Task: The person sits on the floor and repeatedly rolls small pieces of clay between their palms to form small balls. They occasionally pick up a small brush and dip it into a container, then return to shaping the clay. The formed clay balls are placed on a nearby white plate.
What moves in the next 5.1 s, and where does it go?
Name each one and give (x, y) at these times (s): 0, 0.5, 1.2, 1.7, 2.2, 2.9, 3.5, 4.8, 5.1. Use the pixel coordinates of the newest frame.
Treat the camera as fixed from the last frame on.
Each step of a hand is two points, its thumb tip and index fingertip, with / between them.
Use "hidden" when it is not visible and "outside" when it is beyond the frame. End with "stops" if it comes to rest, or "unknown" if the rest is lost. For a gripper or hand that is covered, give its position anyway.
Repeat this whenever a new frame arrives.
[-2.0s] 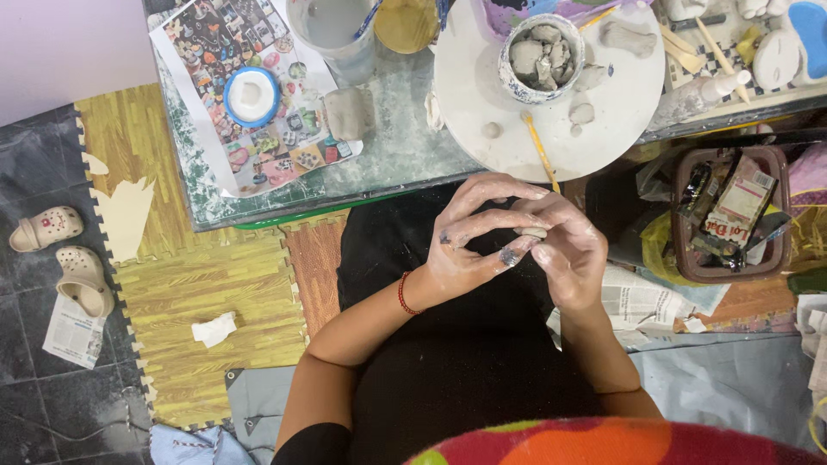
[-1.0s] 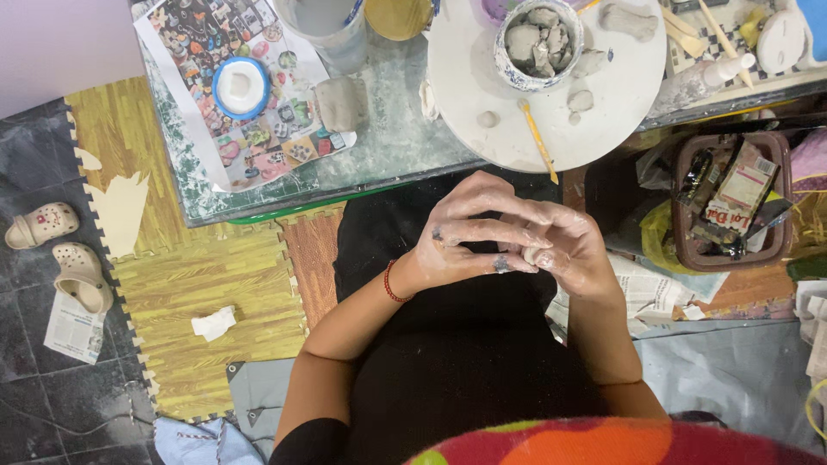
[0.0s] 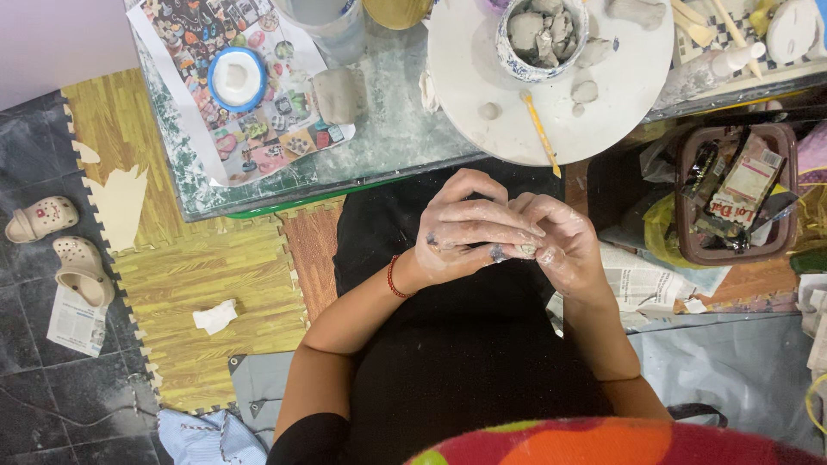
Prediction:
small piece of grey clay: (527, 248) (528, 237) hidden hidden (522, 234) (511, 204) (502, 183) (515, 170) (515, 171)
small clear spray bottle: (711, 68) (711, 68) (711, 68) (711, 68) (711, 68) (709, 69) (646, 197) (576, 243) (573, 246)
left hand: (518, 257)/(527, 237) (519, 246)/(533, 224) (514, 232)/(538, 223) (519, 242)/(542, 223) (519, 249)/(534, 223) (520, 229)/(516, 221) (504, 180)/(523, 182) (494, 177)/(508, 168) (496, 178)/(510, 168)
right hand: (541, 250)/(521, 231) (540, 245)/(523, 205) (523, 241)/(535, 222) (536, 236)/(539, 224) (552, 233)/(535, 210) (675, 74)/(771, 24) (647, 197)/(728, 125) (545, 227)/(589, 224) (543, 233)/(587, 225)

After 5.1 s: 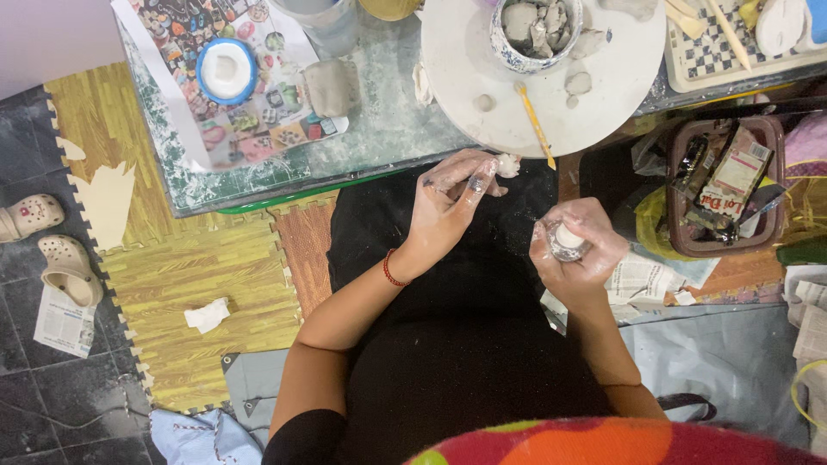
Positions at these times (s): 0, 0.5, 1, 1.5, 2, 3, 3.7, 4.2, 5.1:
small piece of grey clay: (508, 165) (510, 166) (516, 172) (511, 193) (525, 205) (535, 219) (539, 208) (537, 211) (538, 219)
small clear spray bottle: (567, 240) (657, 228) (702, 73) (702, 63) stops
left hand: (489, 172)/(503, 163) (492, 173)/(504, 164) (497, 176)/(518, 166) (501, 187)/(518, 182) (513, 204)/(531, 196) (521, 225)/(534, 209) (518, 213)/(539, 206) (524, 217)/(540, 204) (525, 232)/(527, 212)
right hand: (537, 227)/(581, 219) (646, 205)/(712, 208) (709, 46)/(795, 40) (701, 54)/outside (539, 210)/(544, 184) (544, 221)/(542, 197) (527, 214)/(551, 194) (530, 210)/(545, 205) (538, 227)/(556, 221)

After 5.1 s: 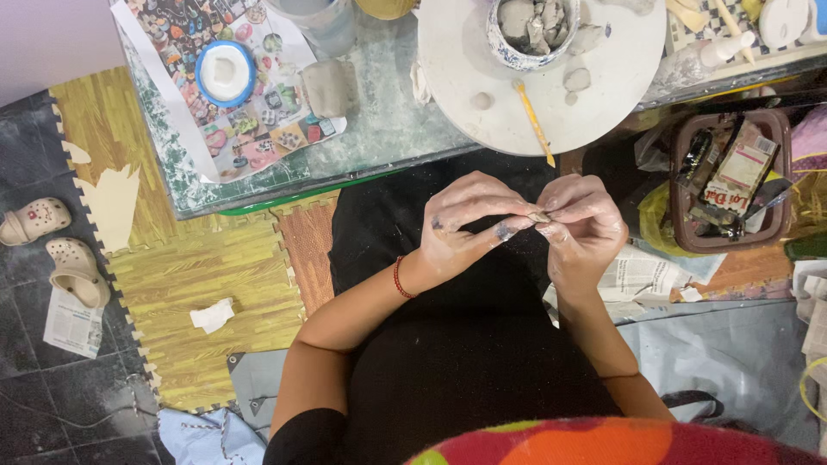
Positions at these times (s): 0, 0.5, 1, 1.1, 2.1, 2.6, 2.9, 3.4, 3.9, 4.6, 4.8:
small piece of grey clay: (539, 217) (540, 223) (544, 214) (544, 216) (536, 199) (522, 208) (540, 211) (549, 196) (550, 207) (555, 194) (546, 198)
left hand: (525, 229)/(527, 210) (522, 226)/(527, 215) (523, 221)/(530, 208) (523, 222)/(530, 208) (526, 214)/(529, 179) (521, 206)/(532, 198) (522, 211)/(541, 206) (524, 210)/(545, 183) (529, 215)/(547, 200) (523, 211)/(540, 191) (523, 208)/(537, 187)
right hand: (539, 224)/(557, 218) (526, 243)/(535, 211) (527, 228)/(545, 199) (529, 224)/(544, 201) (540, 201)/(545, 197) (516, 222)/(538, 194) (527, 221)/(547, 193) (534, 199)/(559, 180) (539, 219)/(565, 198) (550, 199)/(557, 177) (546, 202)/(548, 190)

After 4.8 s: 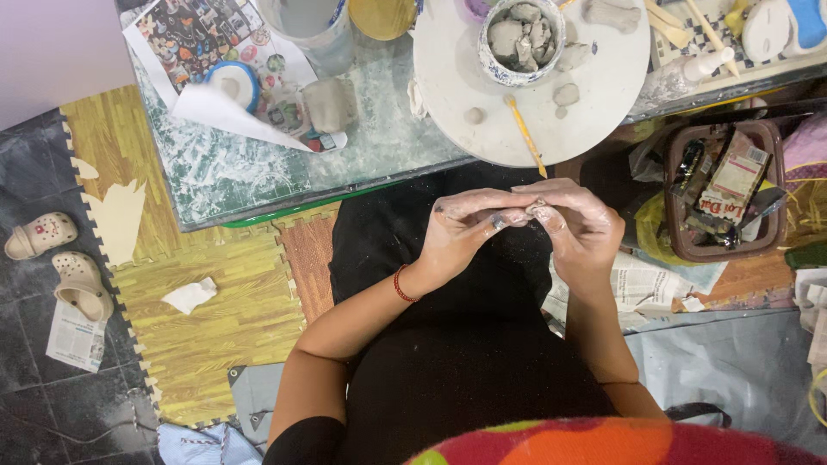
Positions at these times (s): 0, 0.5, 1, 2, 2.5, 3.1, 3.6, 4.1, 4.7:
small piece of grey clay: (536, 207) (518, 218) hidden hidden hidden hidden (503, 197) hidden hidden
left hand: (515, 216)/(527, 196) (509, 238)/(516, 213) (512, 233)/(522, 217) (519, 238)/(529, 218) (499, 225)/(510, 207) (501, 215)/(511, 192) (493, 219)/(504, 194) (488, 222)/(492, 200) (480, 212)/(484, 195)
right hand: (536, 210)/(539, 199) (531, 233)/(516, 214) (506, 234)/(512, 211) (528, 226)/(525, 213) (518, 214)/(512, 203) (516, 197)/(505, 185) (517, 190)/(504, 181) (487, 208)/(487, 191) (495, 209)/(492, 191)

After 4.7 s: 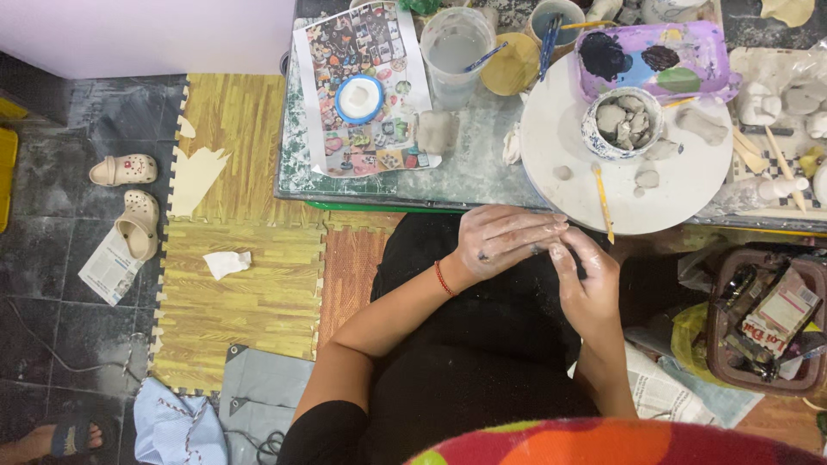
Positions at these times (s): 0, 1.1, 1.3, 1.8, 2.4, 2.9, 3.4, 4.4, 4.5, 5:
small piece of grey clay: hidden hidden hidden hidden hidden hidden hidden (526, 211) (542, 211) (561, 232)
left hand: (546, 242)/(559, 224) (499, 173)/(562, 148) (500, 168)/(554, 142) (524, 191)/(572, 141) (459, 150)/(516, 103) (439, 144)/(491, 96) (457, 146)/(507, 92) (485, 168)/(541, 121) (522, 169)/(570, 147) (549, 231)/(565, 227)
right hand: (553, 249)/(554, 233) (514, 239)/(517, 225) (518, 241)/(512, 226) (484, 208)/(507, 128) (436, 250)/(446, 155) (428, 269)/(440, 182) (434, 292)/(440, 190) (521, 223)/(538, 202) (534, 225)/(552, 206) (547, 242)/(570, 220)

